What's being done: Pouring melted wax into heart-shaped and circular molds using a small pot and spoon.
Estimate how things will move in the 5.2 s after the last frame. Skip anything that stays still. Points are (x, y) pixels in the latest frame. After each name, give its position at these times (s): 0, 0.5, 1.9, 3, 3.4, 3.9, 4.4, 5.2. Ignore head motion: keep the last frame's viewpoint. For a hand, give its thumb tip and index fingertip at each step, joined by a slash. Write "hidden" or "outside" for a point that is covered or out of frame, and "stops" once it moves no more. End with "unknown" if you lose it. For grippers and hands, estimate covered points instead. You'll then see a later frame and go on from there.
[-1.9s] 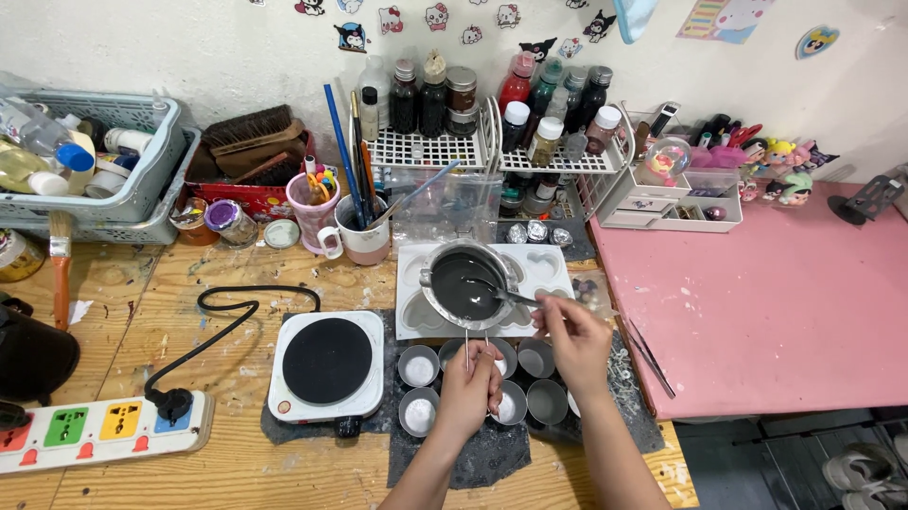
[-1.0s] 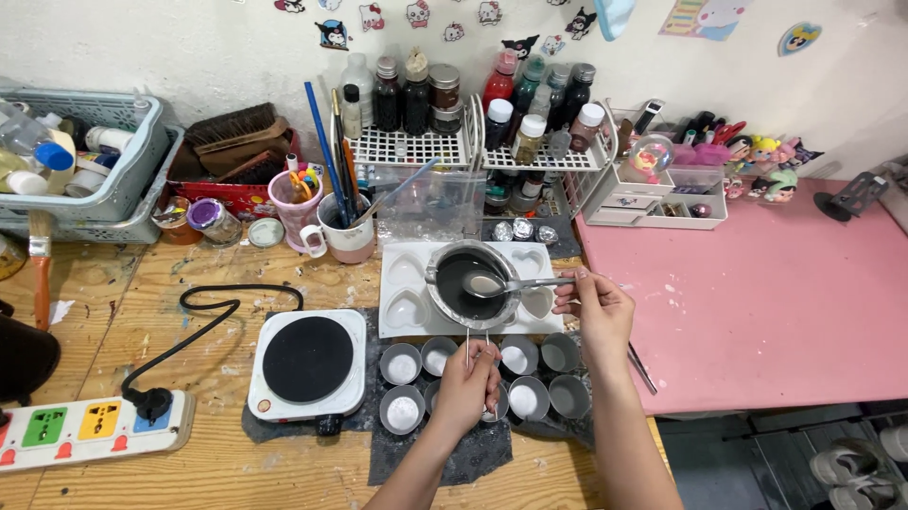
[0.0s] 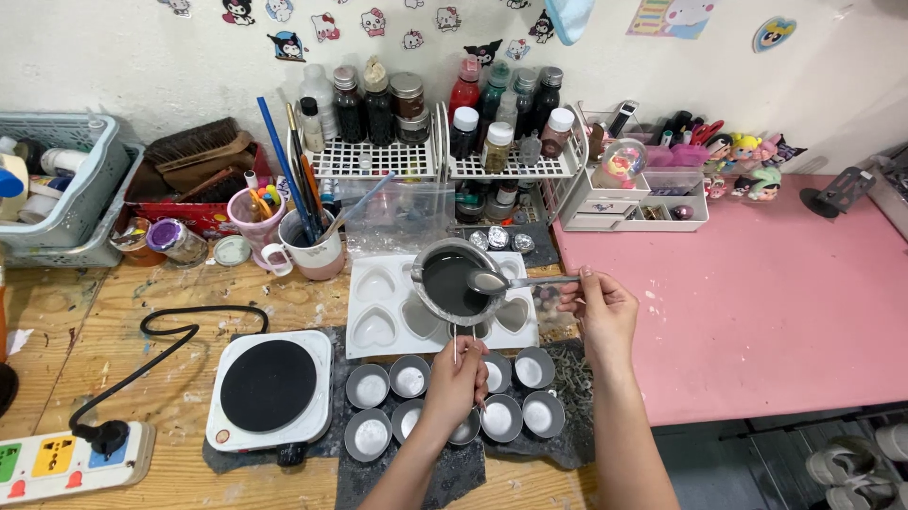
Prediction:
small metal melting pot with wire handle: (458, 283) (441, 280) (448, 284) (422, 282) (449, 291) (466, 296) (445, 293) (433, 291)
metal spoon: (524, 282) (549, 269) (494, 289) (548, 257) (509, 288) (508, 312) (549, 303) (559, 290)
left hand: (478, 344)/(485, 355) (464, 340)/(473, 351) (468, 347)/(475, 359) (450, 340)/(458, 351) (469, 355)/(478, 366) (483, 365)/(489, 378) (467, 357)/(474, 366) (456, 350)/(465, 361)
right hand: (588, 270)/(573, 276) (600, 261)/(587, 266) (557, 272)/(541, 275) (594, 265)/(586, 260) (554, 292)/(547, 286) (568, 295)/(553, 300) (620, 297)/(603, 299) (617, 306)/(607, 299)

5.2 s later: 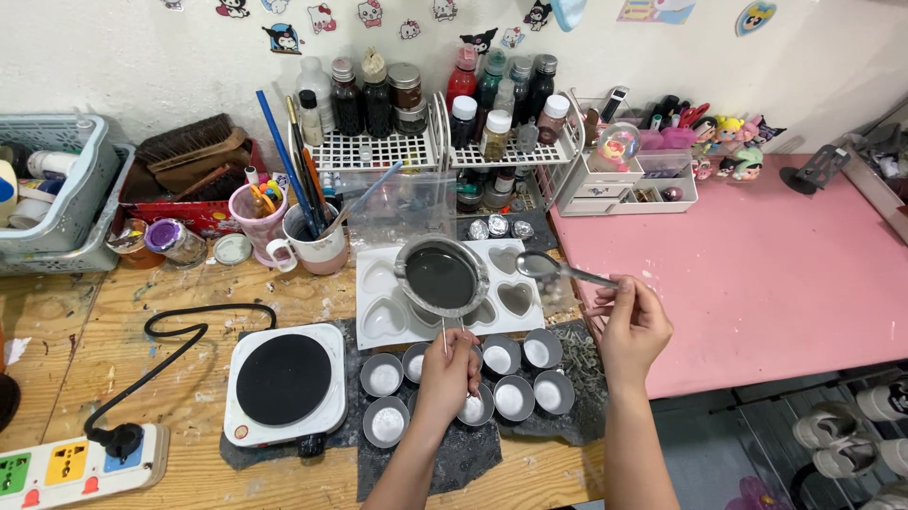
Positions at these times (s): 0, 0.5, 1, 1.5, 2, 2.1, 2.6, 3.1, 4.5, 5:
small metal melting pot with wire handle: (441, 278) (457, 279) (455, 278) (447, 277) (445, 278) (447, 278) (422, 303) (397, 311) (371, 309) (381, 309)
metal spoon: (566, 271) (509, 279) (518, 270) (548, 253) (534, 252) (524, 257) (474, 304) (443, 316) (473, 285) (435, 308)
left hand: (467, 334)/(476, 344) (481, 339)/(488, 351) (480, 340)/(487, 351) (473, 336)/(481, 346) (474, 339)/(481, 346) (475, 338)/(482, 346) (450, 364)/(460, 375) (429, 378)/(437, 386) (401, 373)/(418, 382) (408, 373)/(424, 383)
right hand: (624, 282)/(613, 277) (545, 268)/(534, 268) (581, 253)/(567, 258) (598, 249)/(584, 251) (595, 262)/(583, 256) (592, 267)/(579, 261) (509, 305)/(501, 297) (505, 288)/(490, 293) (530, 281)/(520, 278) (468, 296)/(458, 295)

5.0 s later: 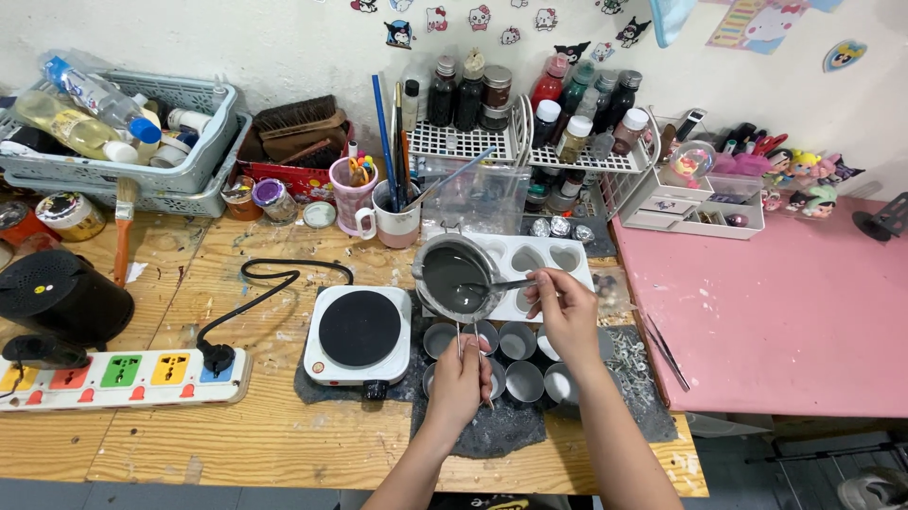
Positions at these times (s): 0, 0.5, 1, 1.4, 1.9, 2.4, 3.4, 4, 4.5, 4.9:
small metal melting pot with wire handle: (457, 279) (455, 278) (435, 275) (434, 275) (436, 283) (445, 284) (441, 260) stops
metal spoon: (506, 285) (505, 286) (538, 276) (540, 274) (528, 264) (499, 282) (530, 241) (532, 227) (484, 260) (484, 265)
left hand: (474, 340)/(487, 352) (472, 339)/(486, 351) (462, 336)/(474, 343) (458, 338)/(472, 346) (457, 346)/(471, 355) (462, 350)/(475, 361) (466, 315)/(478, 324) stops
right hand: (540, 277)/(530, 276) (563, 267)/(547, 271) (600, 261)/(583, 264) (577, 273)/(569, 267) (595, 263)/(580, 262) (535, 272)/(523, 271) (587, 229)/(573, 232) (578, 231)/(567, 229) (515, 254)/(507, 254) (540, 245)/(526, 248)

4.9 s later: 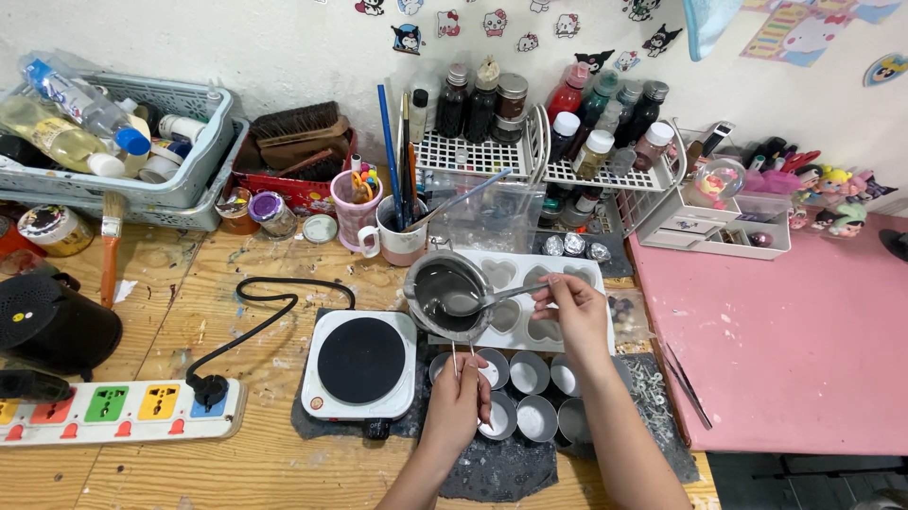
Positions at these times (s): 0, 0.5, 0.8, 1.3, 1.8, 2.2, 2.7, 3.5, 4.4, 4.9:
small metal melting pot with wire handle: (450, 296) (449, 296) (449, 296) (449, 297) (466, 310) (463, 323) (444, 327) (451, 330) (488, 332) (467, 327)
metal spoon: (495, 297) (539, 268) (550, 266) (541, 271) (517, 321) (514, 332) (551, 314) (559, 313) (555, 333) (602, 329)
left hand: (473, 361)/(485, 369) (473, 361)/(485, 369) (473, 360)/(486, 368) (473, 362)/(485, 371) (487, 381)/(497, 389) (487, 397)/(498, 405) (475, 397)/(484, 405) (478, 401)/(488, 408) (509, 407)/(518, 416) (492, 398)/(502, 404)
right hand: (556, 278)/(540, 280) (604, 258)/(588, 261) (587, 264)/(577, 261) (601, 279)/(589, 272) (552, 316)/(542, 312) (584, 312)/(565, 314) (624, 302)/(605, 304) (629, 309)/(611, 307) (627, 321)/(608, 321) (662, 333)/(647, 328)

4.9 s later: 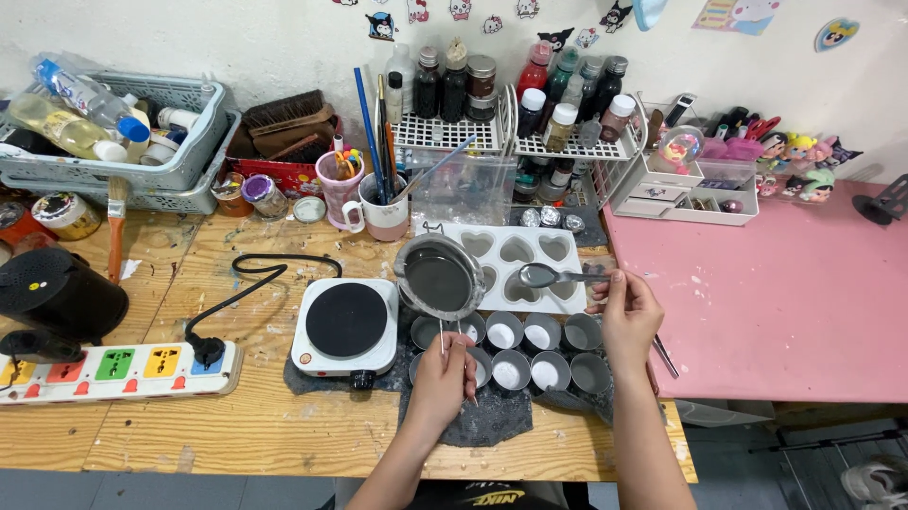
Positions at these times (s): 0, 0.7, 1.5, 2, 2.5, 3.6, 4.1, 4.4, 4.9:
small metal melting pot with wire handle: (438, 278) (447, 277) (457, 264) (430, 252) (427, 251) (402, 279) (376, 278) (351, 277) (359, 281)
metal spoon: (565, 276) (560, 263) (499, 277) (512, 227) (512, 217) (443, 282) (470, 255) (480, 257) (471, 255)
left hand: (463, 340)/(473, 346) (469, 339)/(477, 344) (479, 325)/(486, 334) (455, 307)/(464, 315) (453, 308)/(462, 314) (427, 347)/(439, 354) (410, 343)/(423, 347) (391, 339)/(403, 341) (396, 345)/(408, 348)
right hand: (616, 275)/(605, 272) (627, 267)/(614, 264) (551, 257)/(537, 261) (571, 213)/(555, 217) (538, 217)/(531, 215) (500, 246)/(486, 254) (536, 227)/(521, 233) (531, 235)/(518, 239) (505, 249)/(498, 246)

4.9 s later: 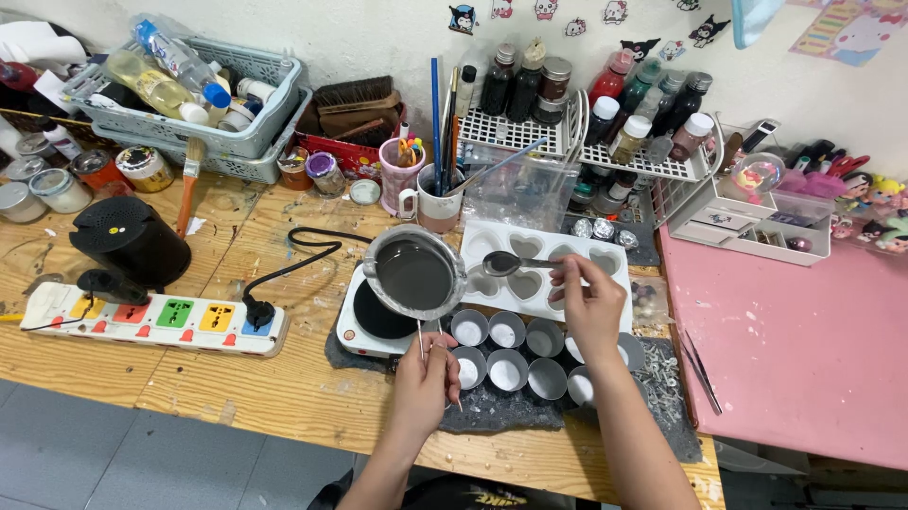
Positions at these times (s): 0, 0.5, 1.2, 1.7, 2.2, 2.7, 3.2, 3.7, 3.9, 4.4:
small metal melting pot with wire handle: (414, 273) (441, 279) (439, 279) (409, 271) (413, 271) (429, 270) (460, 266) (463, 256) (458, 254) (436, 253)
metal spoon: (529, 264) (493, 275) (502, 272) (525, 264) (522, 261) (526, 246) (508, 264) (507, 257) (517, 244) (533, 222)
left hand: (442, 342)/(454, 347) (463, 350)/(472, 359) (463, 347)/(474, 357) (438, 337)/(450, 344) (440, 338)/(452, 345) (455, 340)/(466, 348) (481, 334)/(491, 344) (492, 322)/(501, 329) (492, 316)/(499, 323) (478, 316)/(483, 321)
right hand: (566, 263)/(558, 259) (530, 269)/(519, 265) (565, 246)/(550, 252) (586, 243)/(570, 248) (550, 262)/(543, 257) (595, 242)/(580, 241) (545, 247)/(535, 250) (563, 228)/(549, 234) (576, 216)/(561, 222) (578, 202)/(566, 206)

